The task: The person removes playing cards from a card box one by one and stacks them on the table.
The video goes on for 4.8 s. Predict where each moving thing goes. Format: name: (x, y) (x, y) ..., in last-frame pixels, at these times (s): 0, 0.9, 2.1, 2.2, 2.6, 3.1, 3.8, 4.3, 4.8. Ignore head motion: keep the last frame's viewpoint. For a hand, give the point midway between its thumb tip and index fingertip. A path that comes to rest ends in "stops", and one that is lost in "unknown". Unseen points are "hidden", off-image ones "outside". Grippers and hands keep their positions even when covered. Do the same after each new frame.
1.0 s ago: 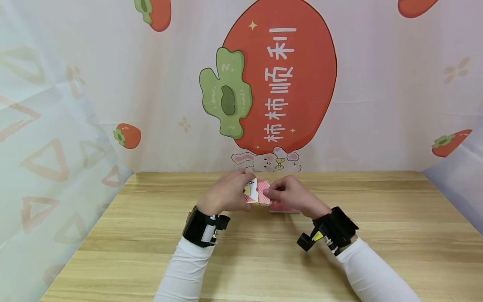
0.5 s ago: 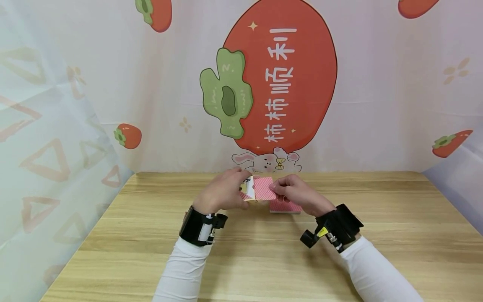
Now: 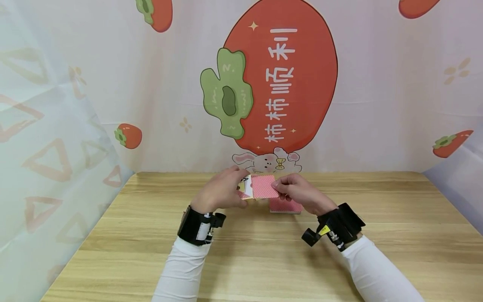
red-backed playing card: (265, 186) (265, 186) (270, 193) stops
right hand: (272, 190) (272, 190) (263, 193) (263, 194) (262, 197) (263, 198) (262, 198) (265, 201) (264, 204)

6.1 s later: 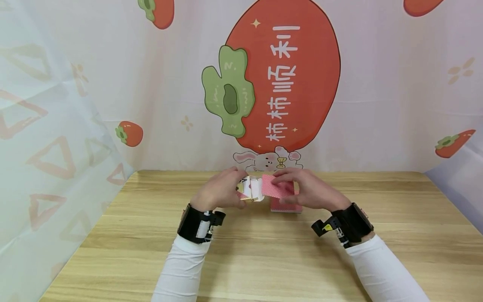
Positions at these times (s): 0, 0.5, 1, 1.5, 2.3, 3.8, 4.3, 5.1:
red-backed playing card: (278, 187) (286, 188) (293, 187) (290, 193) (285, 198) stops
right hand: (273, 195) (281, 195) (290, 194) (287, 199) (280, 205) stops

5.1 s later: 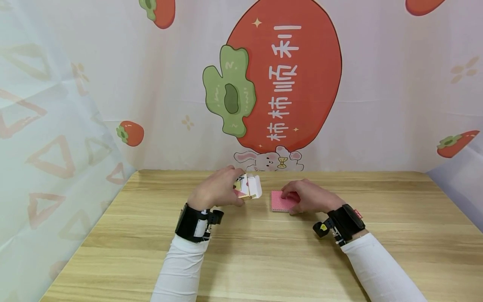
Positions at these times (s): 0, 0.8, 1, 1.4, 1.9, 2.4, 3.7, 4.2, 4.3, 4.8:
playing card box: (244, 186) (245, 186) (246, 187) (246, 187) (247, 188) (247, 188) (253, 193) stops
right hand: (282, 207) (282, 207) (282, 207) (282, 207) (281, 208) (279, 208) (257, 198) stops

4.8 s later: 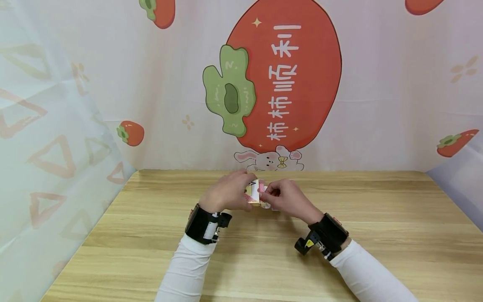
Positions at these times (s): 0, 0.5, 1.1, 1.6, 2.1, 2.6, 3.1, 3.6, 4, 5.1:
red-backed playing card: (262, 190) (262, 190) (263, 189) (264, 189) (270, 193) (271, 193) (272, 194) (271, 194) (271, 192) (274, 188)
right hand: (259, 200) (262, 195) (270, 194) (271, 183) (261, 193) (263, 199) (264, 200) (261, 198) (262, 199) (268, 196)

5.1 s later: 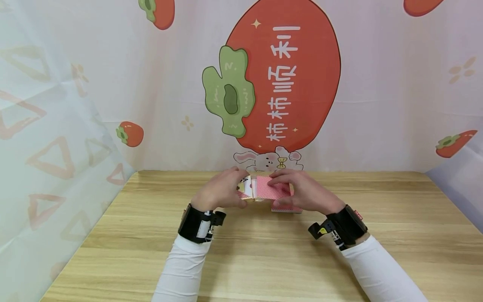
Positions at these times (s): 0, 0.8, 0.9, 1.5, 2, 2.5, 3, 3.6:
red-backed playing card: (273, 189) (276, 183) (277, 183) (280, 180) (285, 181) (286, 189) (285, 194) (285, 197)
right hand: (267, 196) (271, 191) (272, 190) (277, 188) (280, 188) (281, 195) (280, 201) (281, 203)

